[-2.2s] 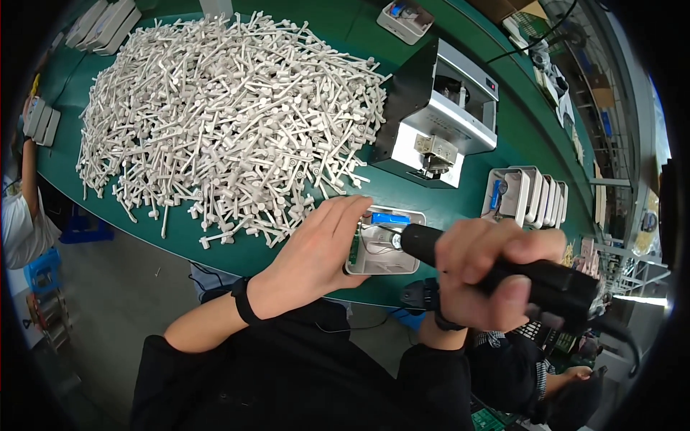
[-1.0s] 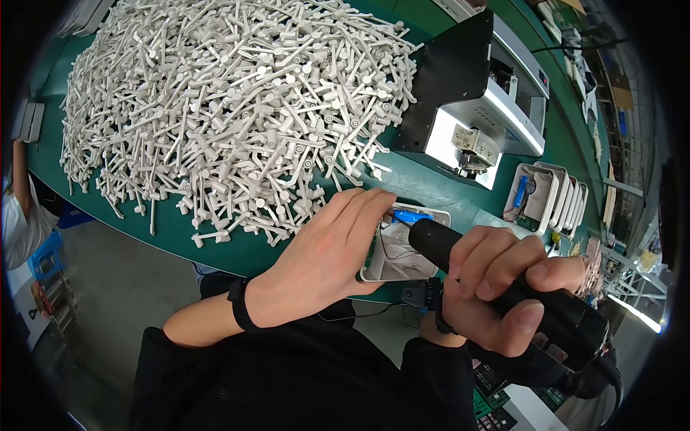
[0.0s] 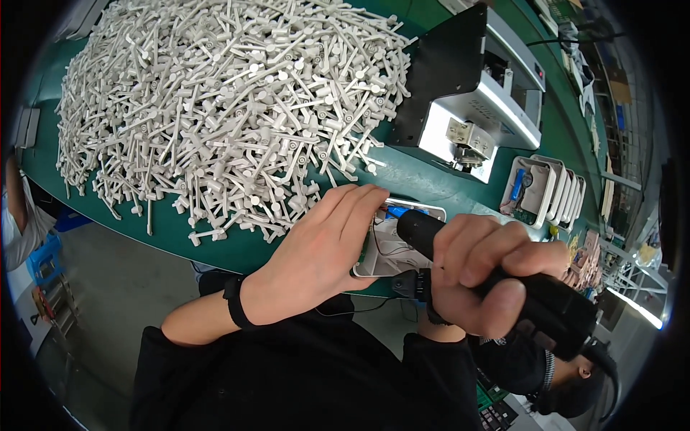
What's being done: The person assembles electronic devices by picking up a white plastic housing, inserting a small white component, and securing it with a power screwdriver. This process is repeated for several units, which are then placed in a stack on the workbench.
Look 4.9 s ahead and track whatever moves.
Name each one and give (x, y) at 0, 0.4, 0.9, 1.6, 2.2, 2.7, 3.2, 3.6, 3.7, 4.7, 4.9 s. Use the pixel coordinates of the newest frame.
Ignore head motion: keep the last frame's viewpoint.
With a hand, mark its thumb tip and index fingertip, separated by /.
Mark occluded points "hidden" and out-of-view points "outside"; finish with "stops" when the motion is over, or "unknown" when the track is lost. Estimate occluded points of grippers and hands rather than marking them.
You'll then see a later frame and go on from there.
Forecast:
black power screwdriver: (501, 278) (547, 325) (545, 107) (538, 110) stops
white plastic housing: (397, 238) (400, 233) (408, 205) (467, 249) (514, 187) (524, 178) stops
white plastic housing: (460, 3) (460, 3) (460, 3) (460, 3) (474, 23) outside (201, 27) (280, 197) (292, 213) (329, 254) (370, 245)
small white plastic arm: hidden hidden hidden hidden hidden hidden (328, 173) (340, 260) (311, 290) (355, 290) hidden
left hand: (371, 276)/(389, 193) (370, 272)/(389, 191) (397, 264)/(435, 214) (462, 311)/(475, 236) (466, 30)/(477, 22) outside unknown
right hand: (509, 308)/(520, 260) (564, 387)/(590, 319) (561, 127)/(579, 120) (439, 301)/(494, 284) (505, 218)/(513, 223) (366, 227)/(374, 219) (341, 193)/(349, 189) (344, 281)/(355, 278) (303, 317)/(317, 312) (346, 320)/(377, 313) (546, 210)/(549, 206)

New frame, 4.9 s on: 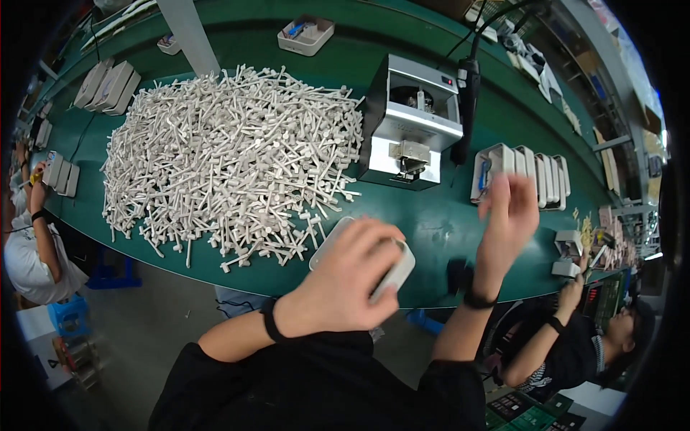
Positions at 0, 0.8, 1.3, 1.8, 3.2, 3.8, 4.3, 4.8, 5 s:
black power screwdriver: (466, 111) (518, 169) (518, 254) (487, 304) (480, 106) (469, 110) stops
white plastic housing: (364, 259) (380, 249) (379, 249) (385, 249) (428, 274) (473, 263) (495, 185) (507, 167) (516, 167)
left hand: (394, 289)/(390, 258) (380, 282)/(394, 221) (376, 278)/(391, 220) (371, 276)/(391, 219) (395, 285)/(425, 230) (423, 279)/(475, 244) (407, 310)/(441, 278) (346, 346)/(381, 317) (297, 244)/(336, 198)
right hand: (489, 177)/(497, 176) (500, 131)/(513, 117) (524, 252)/(537, 219) (466, 307)/(479, 278) (491, 97)/(503, 91) (462, 275)/(469, 243) (472, 199)/(492, 201) (497, 179)/(513, 186) (509, 178)/(523, 187)

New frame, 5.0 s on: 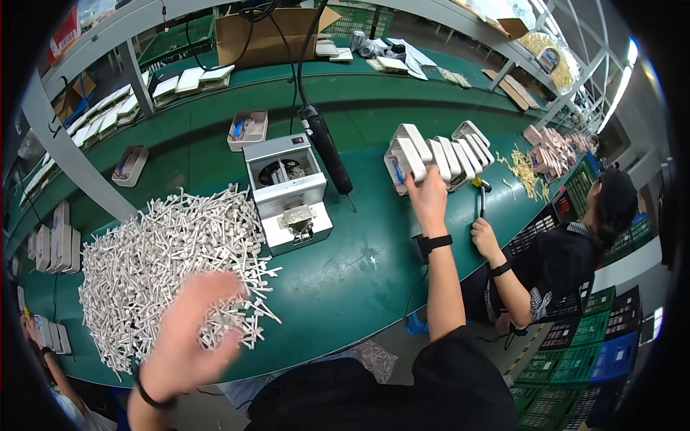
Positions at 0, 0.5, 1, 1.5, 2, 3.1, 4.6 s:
black power screwdriver: (326, 151) (326, 151) (326, 151) (326, 151) (326, 151) (368, 159) (309, 322)
white plastic housing: (404, 165) (442, 155) (437, 143) (431, 152) stops
white plastic housing: (248, 129) (270, 127) (242, 119) (144, 251) (241, 323) (325, 320) (320, 319)
small white plastic arm: hidden hidden hidden (273, 269) (285, 322) hidden hidden
left hand: (235, 332)/(240, 291) (257, 136)/(236, 123) (255, 116)/(232, 114) (116, 268)/(155, 228) (214, 324)/(249, 295) (343, 343)/(309, 296) (343, 344)/(301, 297)
right hand: (408, 175)/(426, 174) (440, 163)/(454, 159) (439, 162)/(453, 159) (284, 276)/(285, 268) (306, 319)/(299, 315) (352, 146)/(357, 131) (311, 317)/(332, 298)

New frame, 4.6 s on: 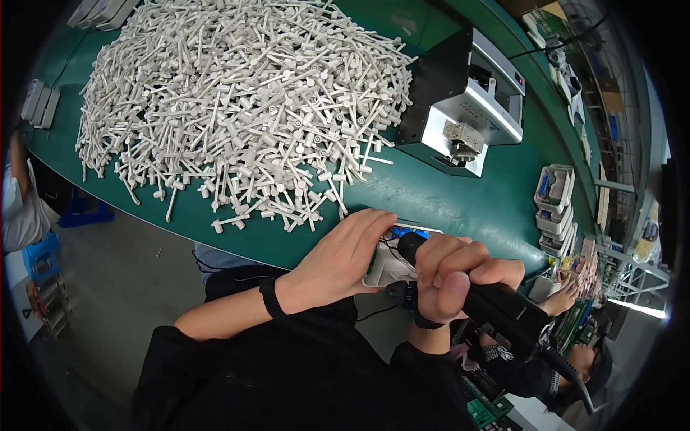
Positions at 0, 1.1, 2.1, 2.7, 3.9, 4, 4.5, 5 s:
black power screwdriver: (474, 293) (544, 125) (544, 125) (544, 125) (534, 135) (556, 170) (568, 181) (480, 308)
white plastic housing: (399, 254) (493, 207) (543, 196) stops
white plastic housing: outside outside outside (348, 183) (400, 254) stops
small white plastic arm: (341, 201) (341, 201) (355, 201) (362, 219) hidden hidden hidden hidden
left hand: (381, 285)/(395, 214) (455, 254)/(468, 202) outside (318, 197)/(368, 176) (378, 286)/(408, 219) (377, 282)/(398, 212) (378, 280)/(380, 195) (377, 279)/(378, 189)
right hand: (452, 275)/(480, 267) (476, 256)/(517, 240) (383, 210)/(375, 195) (371, 242)/(381, 231) (525, 118)/(533, 105) (551, 143)/(557, 137) (595, 165)/(591, 152) (491, 344)/(514, 296)

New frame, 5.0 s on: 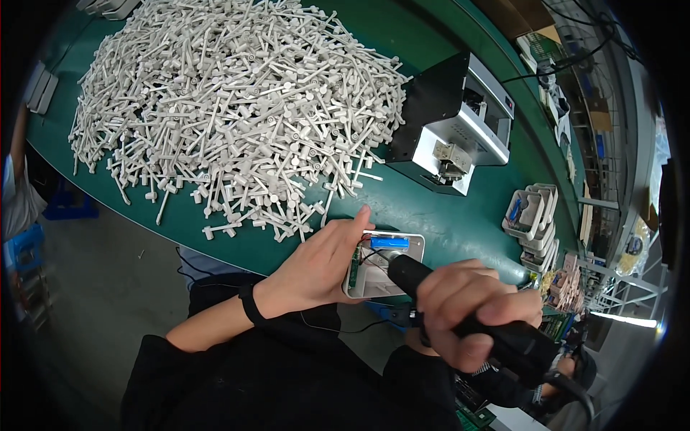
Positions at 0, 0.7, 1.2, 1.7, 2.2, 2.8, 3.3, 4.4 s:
black power screwdriver: (474, 315) (459, 289) (559, 211) (534, 147) stops
white plastic housing: (385, 265) (380, 266) (394, 264) (393, 250) (525, 245) (511, 199) stops
small white plastic arm: hidden hidden hidden hidden hidden hidden (315, 231) (417, 228)
left hand: (363, 291)/(370, 204) (365, 295)/(371, 207) (375, 292)/(365, 213) (400, 295)/(401, 232) (271, 253)/(240, 180) (240, 212)/(212, 136) (129, 148)/(82, 134) outside
right hand: (480, 350)/(500, 306) (453, 290)/(467, 264) (584, 213)/(582, 176) (454, 296)/(460, 252) (522, 263)/(528, 259) (446, 236)/(461, 228) (309, 244)/(320, 230) (403, 244)/(404, 237)

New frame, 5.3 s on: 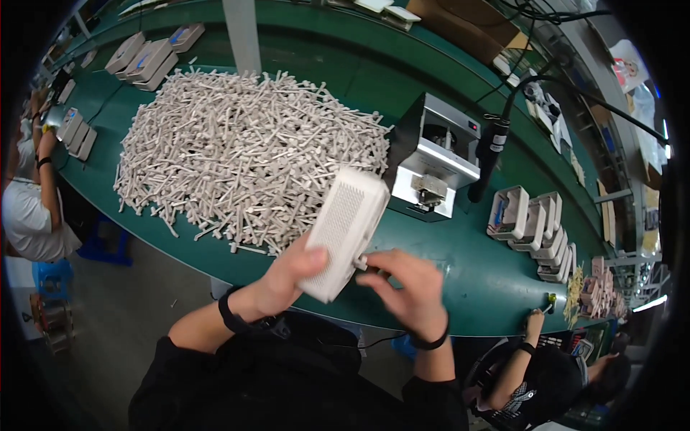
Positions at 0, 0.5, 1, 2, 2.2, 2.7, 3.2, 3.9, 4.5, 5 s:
black power screwdriver: (488, 158) (517, 193) (497, 196) (407, 289) (406, 284) (526, 272) (492, 155) stops
white plastic housing: (343, 234) (385, 300) (381, 297) (379, 295) (379, 295) (390, 288) (387, 268) (504, 216) stops
white plastic housing: (187, 38) (187, 38) (187, 38) (187, 38) (187, 38) (187, 38) (187, 38) (187, 38) (235, 45) (229, 36)
small white plastic arm: (362, 256) hidden hidden hidden hidden hidden (407, 276) hidden hidden hidden
left hand: (321, 251)/(359, 225) (372, 329)/(381, 265) (368, 329)/(365, 259) (371, 329)/(367, 253) (372, 328)/(368, 255) (379, 318)/(377, 248) (385, 288)/(398, 264) (312, 260)/(326, 236) (224, 51)/(218, 45) (235, 20)/(225, 40)
right hand: (387, 261)/(394, 246) (500, 171)/(505, 169) (515, 178)/(517, 167) (410, 321)/(433, 295) (413, 309)/(435, 290) (540, 279)/(561, 235) (475, 208)/(498, 187) (498, 231)/(501, 239) (410, 251)/(417, 246) (368, 231)/(375, 228)

